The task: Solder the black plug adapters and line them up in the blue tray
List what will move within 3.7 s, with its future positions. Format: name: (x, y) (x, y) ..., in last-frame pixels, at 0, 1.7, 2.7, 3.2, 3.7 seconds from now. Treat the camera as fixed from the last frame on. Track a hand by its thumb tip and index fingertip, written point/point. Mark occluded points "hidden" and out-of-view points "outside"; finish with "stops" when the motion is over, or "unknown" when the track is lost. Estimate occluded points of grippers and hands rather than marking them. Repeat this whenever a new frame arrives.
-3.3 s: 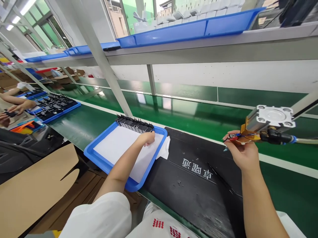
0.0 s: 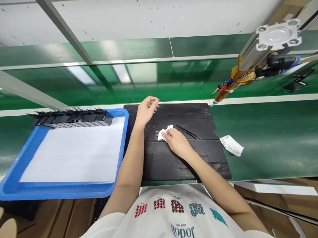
white folded tissue: (164, 133) (244, 171) (206, 133) stops
black tweezers: (187, 132) (171, 114) (174, 119) stops
left hand: (158, 100)/(159, 101) (165, 116)/(167, 115) (157, 109)/(160, 109) (165, 106)/(167, 106) (163, 107)/(164, 105)
right hand: (167, 137)/(162, 135) (248, 170)/(242, 166) unknown

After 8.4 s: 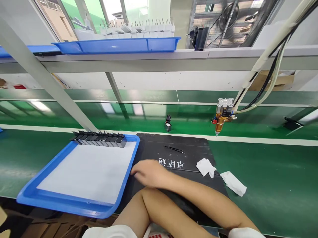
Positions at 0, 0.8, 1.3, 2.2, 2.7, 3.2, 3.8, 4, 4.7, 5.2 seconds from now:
gold pneumatic dispensing tool: (222, 118) (222, 118) (222, 118) (222, 118) (222, 118) (218, 117) (200, 122) (196, 124) (197, 124) (187, 121)
black plug adapter: (168, 124) (157, 123) (162, 123) (180, 123) (171, 125) (173, 130) (178, 138) (179, 139) (179, 139) (177, 137)
right hand: (135, 175)/(128, 176) (158, 126)/(160, 124) (163, 130)/(163, 127) (180, 133)/(183, 120) (209, 126)/(209, 119) (202, 126)/(208, 121) (179, 134)/(187, 122) (177, 134)/(186, 122) (178, 134)/(188, 122) (168, 132)/(175, 120)

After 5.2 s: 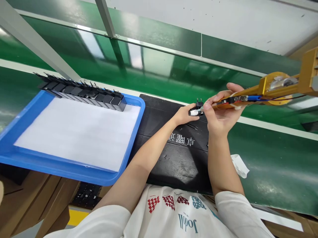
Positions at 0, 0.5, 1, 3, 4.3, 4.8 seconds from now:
gold pneumatic dispensing tool: (258, 95) (258, 89) (257, 91) hidden hidden (250, 104)
black plug adapter: (196, 110) (197, 109) (197, 109) (178, 140) (168, 143) (151, 110)
left hand: (198, 118)/(200, 107) (200, 116)/(200, 106) (203, 116)/(202, 107) (177, 146)/(183, 136) (167, 130)/(167, 138) (153, 114)/(145, 102)

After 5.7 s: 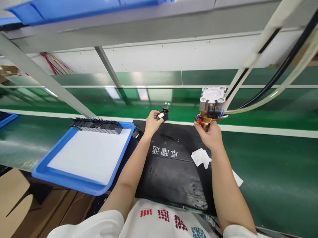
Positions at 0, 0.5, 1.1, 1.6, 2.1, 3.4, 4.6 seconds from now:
gold pneumatic dispensing tool: (207, 119) (203, 117) (190, 127) (184, 138) (190, 136) (172, 139) (210, 134)
black plug adapter: (162, 114) (169, 154) (169, 153) (170, 148) (170, 150) (167, 149) (161, 147)
left hand: (161, 120)/(159, 114) (170, 166)/(171, 146) (173, 160)/(173, 148) (174, 154)/(172, 146) stops
right hand: (195, 123)/(197, 124) (189, 126)/(192, 122) (170, 139)/(175, 131) (163, 152)/(167, 139) (164, 145)/(168, 141) (150, 150)/(153, 144) (191, 145)/(193, 140)

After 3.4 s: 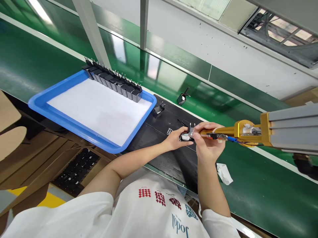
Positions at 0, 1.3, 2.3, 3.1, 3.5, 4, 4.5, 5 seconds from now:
gold pneumatic dispensing tool: (242, 133) (248, 139) (252, 142) (255, 159) (255, 156) (253, 157) (247, 153) (248, 155)
black plug adapter: (187, 136) (181, 131) stops
black plug adapter: (182, 99) hidden (207, 157) (190, 151) (187, 151) (183, 147) stops
right hand: (194, 132)/(205, 128) (223, 142)/(225, 138) (223, 144)/(227, 141) (200, 155)/(214, 149) (203, 148)/(214, 145) (198, 150)/(213, 145) (191, 148)/(203, 143) (198, 154)/(205, 143)

